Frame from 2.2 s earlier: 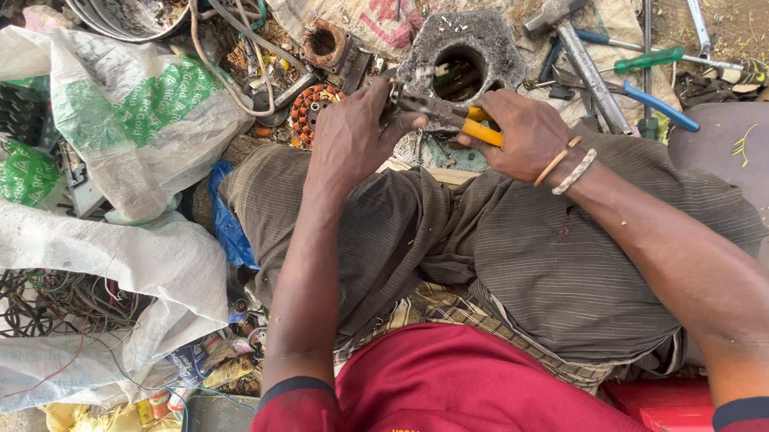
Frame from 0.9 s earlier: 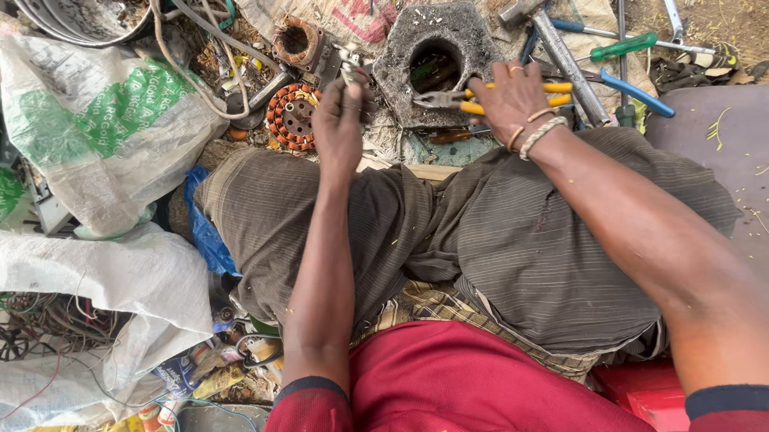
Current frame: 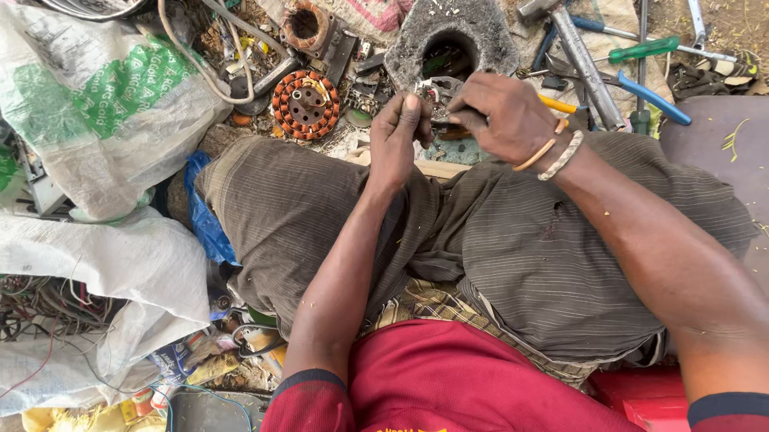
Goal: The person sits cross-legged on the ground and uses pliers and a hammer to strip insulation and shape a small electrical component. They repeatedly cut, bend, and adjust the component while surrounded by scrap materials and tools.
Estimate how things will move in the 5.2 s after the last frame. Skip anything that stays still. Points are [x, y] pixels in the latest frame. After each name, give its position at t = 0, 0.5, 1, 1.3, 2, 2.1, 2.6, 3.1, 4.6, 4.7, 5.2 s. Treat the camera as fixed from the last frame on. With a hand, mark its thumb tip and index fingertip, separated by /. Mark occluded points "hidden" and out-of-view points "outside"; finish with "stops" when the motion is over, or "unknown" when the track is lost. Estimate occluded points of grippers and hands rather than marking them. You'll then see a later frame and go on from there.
yellow-handled pliers: [505, 102] [505, 102] [505, 102] [486, 97] [482, 84] [479, 85] [472, 84] [470, 106] [496, 90] [494, 97] [486, 105]
small metal electrical component: [425, 94] [430, 93] [423, 83] [414, 80] [396, 71] [400, 74] [402, 77] [399, 86] [417, 99] [422, 101] [421, 94]
small red-sleeved wire piece: hidden hidden hidden [427, 81] [405, 65] [409, 68] [408, 75] [406, 82] hidden hidden [424, 88]
left hand: [412, 95]/[429, 115] [430, 104]/[423, 81] [422, 100]/[418, 78] [412, 92]/[413, 77] [382, 79]/[395, 75] [391, 83]/[399, 76] [400, 87]/[407, 78] [406, 99]/[402, 62] [404, 94]/[432, 119] [404, 105]/[425, 84] [428, 109]/[426, 73]
right hand: [454, 120]/[458, 107] [467, 104]/[460, 95] [505, 47]/[519, 27] [500, 128]/[515, 82] [488, 95]/[476, 60] [493, 95]/[476, 62] [479, 100]/[476, 61] [468, 118]/[473, 87] [501, 93]/[501, 70] [498, 105]/[496, 78] [473, 125]/[494, 97]

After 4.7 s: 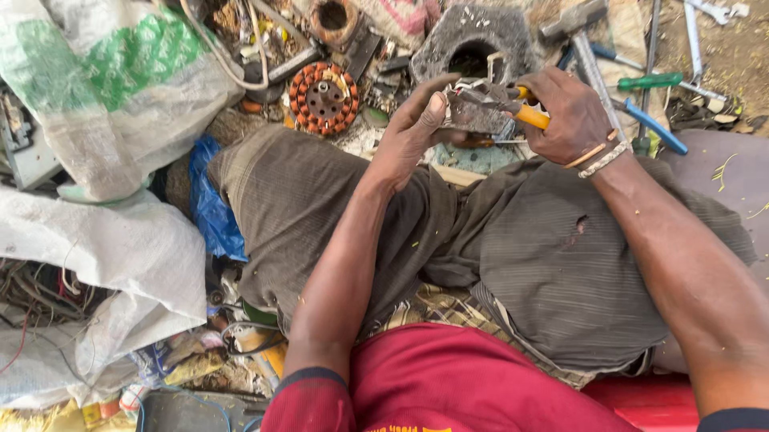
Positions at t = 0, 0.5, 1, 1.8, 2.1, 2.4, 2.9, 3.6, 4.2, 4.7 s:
yellow-handled pliers: [524, 104] [515, 111] [517, 101] [511, 111] [508, 113] [517, 107] [516, 115] [524, 118] [514, 109] [521, 104]
small metal electrical component: [454, 98] [451, 91] [441, 90] [440, 86] [442, 79] [447, 85] [448, 86] [456, 94] [445, 85] [450, 98]
left hand: [439, 101]/[457, 82] [459, 108]/[457, 72] [438, 99]/[443, 76] [454, 110]/[457, 61] [454, 106]/[450, 61] [456, 107]/[465, 114] [459, 113]/[448, 118] [470, 108]/[452, 122] [458, 101]/[451, 103] [462, 111]/[448, 131]
right hand: [519, 113]/[523, 86] [494, 129]/[516, 105] [521, 105]/[501, 68] [507, 119]/[511, 98] [500, 127]/[505, 112] [515, 106]/[517, 94] [510, 127]/[515, 115] [522, 121]/[525, 116] [516, 111]/[521, 101] [518, 103]/[528, 85]

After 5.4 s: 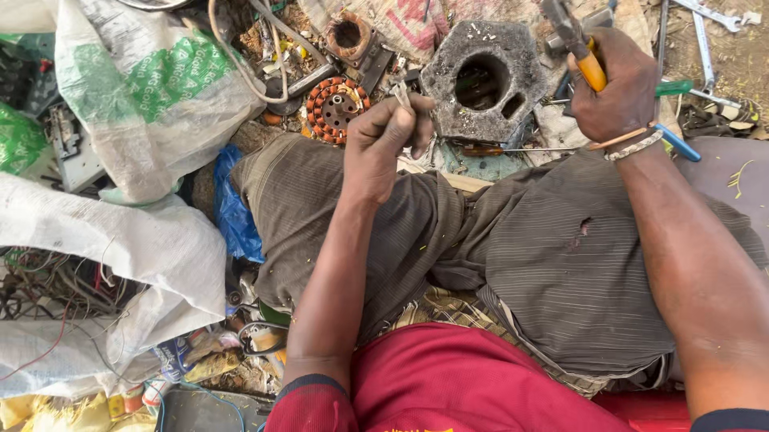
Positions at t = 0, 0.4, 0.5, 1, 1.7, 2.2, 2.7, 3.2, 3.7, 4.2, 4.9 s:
yellow-handled pliers: [588, 62] [548, 82] [540, 80] [531, 91] [520, 97] [523, 112] [530, 114] [541, 116] stops
small metal electrical component: [401, 96] [351, 97] [255, 116] hidden hidden hidden hidden hidden hidden hidden hidden
small red-sleeved wire piece: hidden [482, 57] [474, 60] [463, 73] [438, 65] [439, 70] [494, 92] [509, 122] [496, 122] [490, 125] [467, 106]
left hand: [404, 114]/[423, 108] [356, 114]/[351, 97] [272, 130]/[268, 109] outside [439, 78]/[445, 55] [441, 88]/[439, 61] [488, 107]/[487, 91] [502, 128]/[502, 120] [484, 125]/[482, 122] [480, 128]/[480, 138] [456, 102]/[461, 109]
right hand: [580, 65]/[581, 54] [553, 79]/[555, 64] [548, 82]/[553, 69] [536, 99]/[536, 80] [500, 112]/[496, 78] [511, 122]/[516, 115] [503, 115]/[498, 99] [520, 130]/[508, 113] [531, 115]/[517, 106] [509, 108]/[526, 91] [505, 125]/[493, 114]

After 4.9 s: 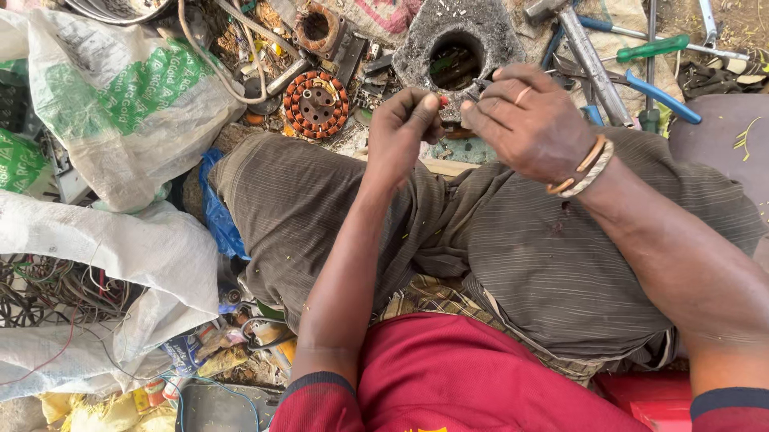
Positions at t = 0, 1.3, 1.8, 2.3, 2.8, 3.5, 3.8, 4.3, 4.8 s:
small red-sleeved wire piece: [443, 101] [460, 113] [452, 99] [451, 116] [455, 102] [456, 110] [451, 100] [451, 123] [460, 120]
left hand: [434, 97]/[441, 103] [445, 109]/[448, 91] [457, 122]/[462, 105] [456, 124]/[449, 123] [453, 116]/[457, 94] [447, 115]/[452, 104] [442, 111]/[445, 94] [445, 129]/[450, 115] [454, 119]/[461, 111]
right hand: [480, 118]/[467, 107] [469, 134]/[471, 115] [478, 118]/[478, 109] [484, 119]/[488, 111] [490, 115]/[476, 111] [480, 131]/[486, 139] [494, 137]/[492, 148] [490, 131]/[475, 103] [474, 140]/[461, 152]

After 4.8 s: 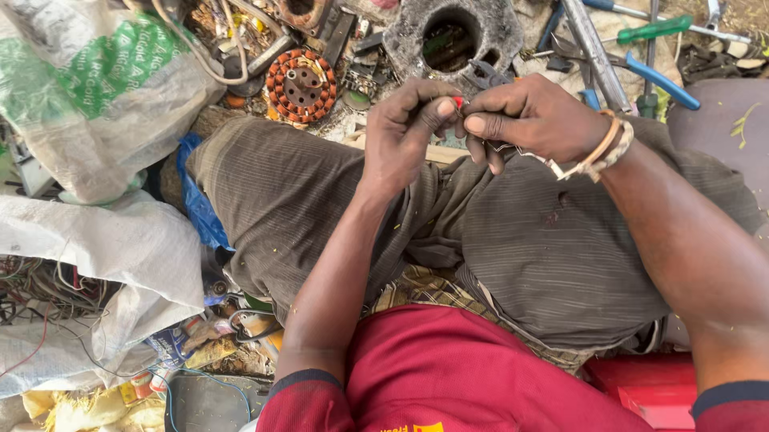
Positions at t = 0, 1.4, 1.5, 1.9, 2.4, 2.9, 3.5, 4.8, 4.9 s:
small red-sleeved wire piece: [458, 102] [470, 101] [466, 96] [472, 98] [467, 103] [474, 97] [475, 98] [451, 89] [433, 85]
left hand: [451, 101]/[459, 91] [455, 103]/[463, 112] [454, 103]/[466, 114] [462, 110]/[461, 100] [456, 116]/[458, 113] [459, 113]/[462, 97] [469, 108]/[466, 91] [453, 103]/[458, 83] [439, 99]/[442, 81]
right hand: [472, 124]/[458, 136] [508, 90]/[488, 81] [504, 85]/[487, 73] [485, 122]/[478, 109] [476, 138]/[474, 141] [482, 137]/[477, 156] [479, 108]/[478, 89] [521, 67]/[485, 93] [544, 16]/[527, 44]

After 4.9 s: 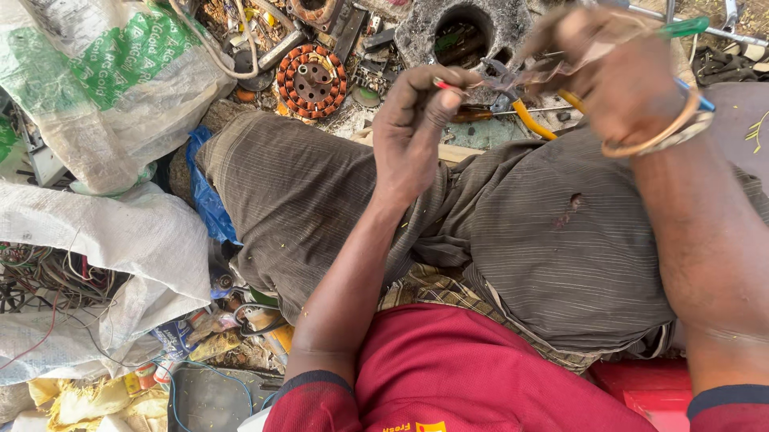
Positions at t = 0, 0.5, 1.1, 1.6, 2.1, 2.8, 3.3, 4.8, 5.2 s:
small red-sleeved wire piece: [445, 85] [463, 85] [483, 103] [483, 110] [494, 106] hidden hidden hidden hidden
thin bare wire strand: hidden hidden hidden hidden [480, 124] [466, 119] [477, 107] hidden hidden
left hand: [451, 100]/[454, 82] [457, 106]/[464, 87] [484, 120]/[479, 92] [487, 124]/[478, 114] [474, 145]/[467, 145] [452, 122]/[446, 117] [474, 122]/[472, 104] [58, 174]/[64, 147] [284, 162]/[263, 135]
right hand: [559, 17]/[541, 45] [489, 107]/[497, 90] [492, 104]/[496, 92] [487, 113]/[492, 106] [512, 70]/[507, 77] [482, 141]/[489, 167] [499, 96]/[499, 83] [509, 70]/[516, 61] [518, 52]/[507, 33]

